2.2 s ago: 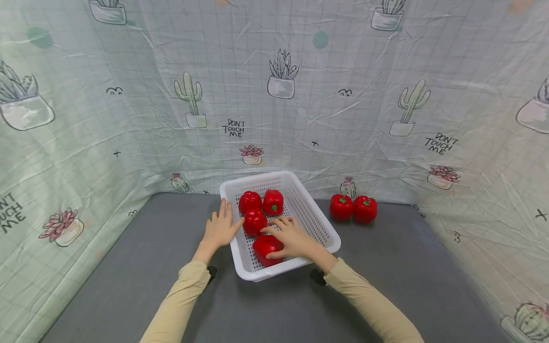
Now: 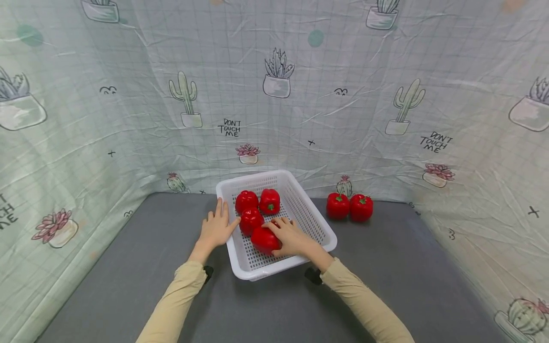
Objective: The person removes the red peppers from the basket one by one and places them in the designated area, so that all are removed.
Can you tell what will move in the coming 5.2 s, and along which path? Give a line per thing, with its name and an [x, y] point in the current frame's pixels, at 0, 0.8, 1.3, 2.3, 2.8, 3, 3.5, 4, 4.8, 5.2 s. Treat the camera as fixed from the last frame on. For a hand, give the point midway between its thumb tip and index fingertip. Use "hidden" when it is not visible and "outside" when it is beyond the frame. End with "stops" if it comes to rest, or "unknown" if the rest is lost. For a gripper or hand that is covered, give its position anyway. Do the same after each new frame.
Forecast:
red bell pepper: [266, 239] [273, 233] [281, 230] [309, 224] [325, 225] [329, 224] [338, 219] [344, 217] stops
right hand: [266, 242] [273, 237] [280, 235] [306, 230] [321, 226] [326, 225] [336, 219] stops

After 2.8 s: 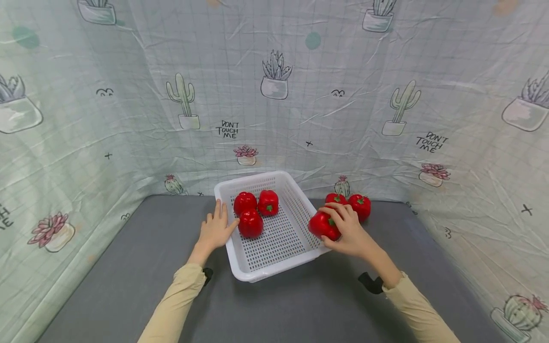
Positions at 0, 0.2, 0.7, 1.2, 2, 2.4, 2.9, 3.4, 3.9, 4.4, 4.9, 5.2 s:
red bell pepper: [324, 225] [328, 224] [337, 219] [343, 217] [343, 218] [343, 220] stops
right hand: [320, 227] [325, 225] [335, 219] [340, 217] [340, 217] [338, 219] [338, 223] stops

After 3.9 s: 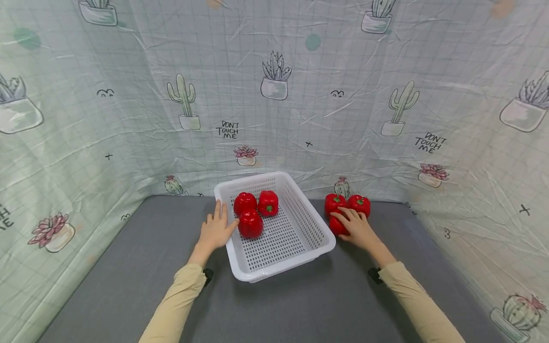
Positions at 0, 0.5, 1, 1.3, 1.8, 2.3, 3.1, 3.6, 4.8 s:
right hand: [334, 226] [335, 226] [336, 226] [337, 226] [334, 221] [325, 206] [299, 181] [281, 172] [263, 192]

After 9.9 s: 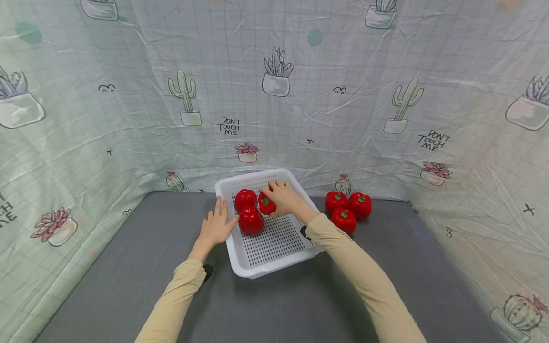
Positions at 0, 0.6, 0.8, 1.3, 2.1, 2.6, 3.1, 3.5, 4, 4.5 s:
red bell pepper: [268, 202] [269, 200] [270, 201] [281, 207] [290, 217] [298, 221] [307, 224] [316, 226] [327, 224] [337, 226]
right hand: [263, 205] [264, 203] [265, 203] [276, 211] [284, 220] [292, 224] [302, 227] [310, 228] [322, 227] [335, 231]

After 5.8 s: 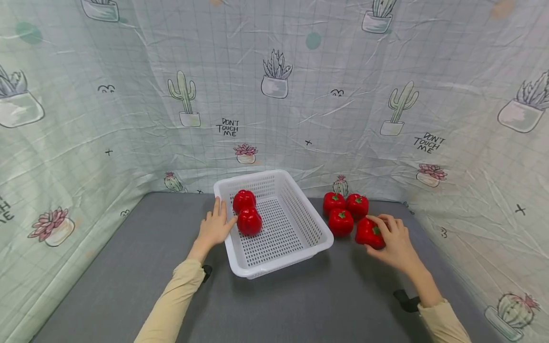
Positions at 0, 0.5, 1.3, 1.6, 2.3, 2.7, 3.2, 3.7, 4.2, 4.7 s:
red bell pepper: [371, 232] [373, 230] [368, 224] [365, 224] [363, 224] stops
right hand: [366, 234] [368, 231] [364, 224] [361, 224] [359, 225] [356, 223] [357, 222] [358, 222] [357, 222] [346, 216]

